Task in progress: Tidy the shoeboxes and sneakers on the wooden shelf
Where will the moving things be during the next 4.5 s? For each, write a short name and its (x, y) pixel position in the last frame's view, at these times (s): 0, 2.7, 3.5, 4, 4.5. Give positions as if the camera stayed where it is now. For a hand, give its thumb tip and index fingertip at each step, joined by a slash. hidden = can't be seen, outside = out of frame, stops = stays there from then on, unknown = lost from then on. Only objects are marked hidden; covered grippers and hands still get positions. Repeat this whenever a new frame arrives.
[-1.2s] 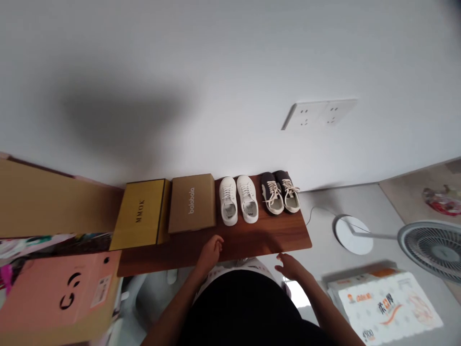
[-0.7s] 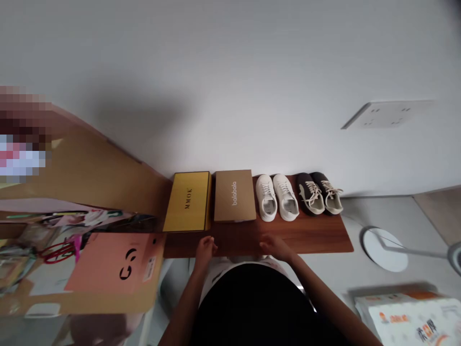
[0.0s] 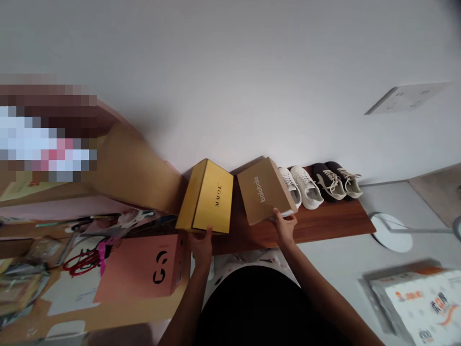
brown balabala shoebox: (265, 191) (255, 187) stops
black sneaker with cream laces: (346, 180) (346, 180) (355, 176) (346, 178) (348, 181)
left hand: (209, 227)/(200, 224) (290, 201)/(285, 198) (337, 191)/(337, 190) unknown
right hand: (275, 209)/(285, 210) (319, 197)/(320, 201) (362, 184)/(354, 191) (358, 188)/(351, 194) (331, 225)/(327, 228)

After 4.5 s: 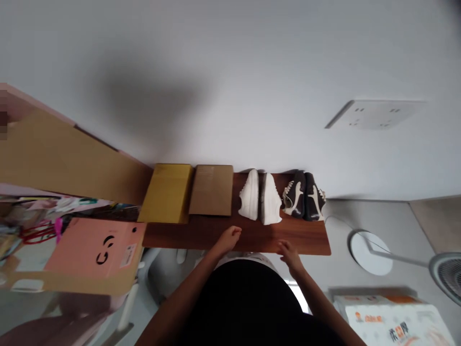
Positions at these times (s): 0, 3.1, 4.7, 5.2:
yellow MMOK shoebox: (167, 193) (145, 195) (154, 196) (164, 195)
left hand: (240, 234)/(242, 232) (136, 211)/(139, 206) (142, 212)/(146, 207) (150, 209)/(151, 203)

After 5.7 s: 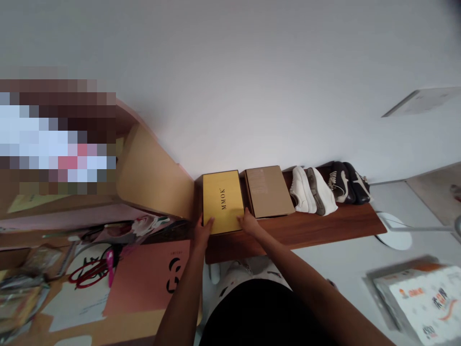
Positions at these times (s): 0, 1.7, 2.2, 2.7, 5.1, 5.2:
left hand: (213, 218)/(205, 213) (264, 206)/(260, 202) (270, 208)/(256, 198) unknown
right hand: (235, 217)/(242, 207) (285, 195)/(278, 194) (280, 203)/(271, 200) (297, 200)/(297, 189) (325, 211)/(323, 206) (324, 211)/(322, 208)

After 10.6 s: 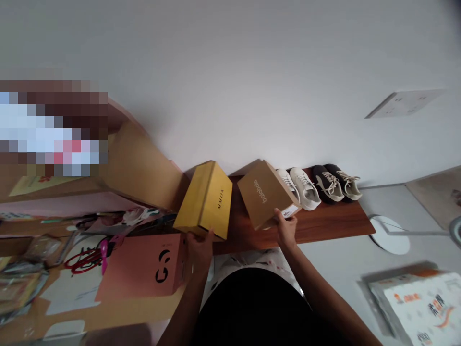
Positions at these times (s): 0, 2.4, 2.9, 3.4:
yellow MMOK shoebox: (205, 201) (224, 192) stops
brown balabala shoebox: (267, 194) (259, 187) stops
left hand: (211, 229)/(203, 227) (322, 202)/(320, 193) (336, 193)/(336, 193) (334, 202)/(328, 200)
right hand: (275, 211)/(280, 210) (340, 197)/(337, 193) (363, 183)/(357, 194) (358, 191)/(356, 195)

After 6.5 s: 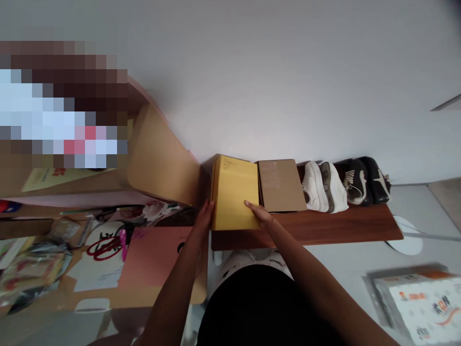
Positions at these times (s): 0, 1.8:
right hand: (244, 204)/(241, 206) (258, 208)/(256, 197)

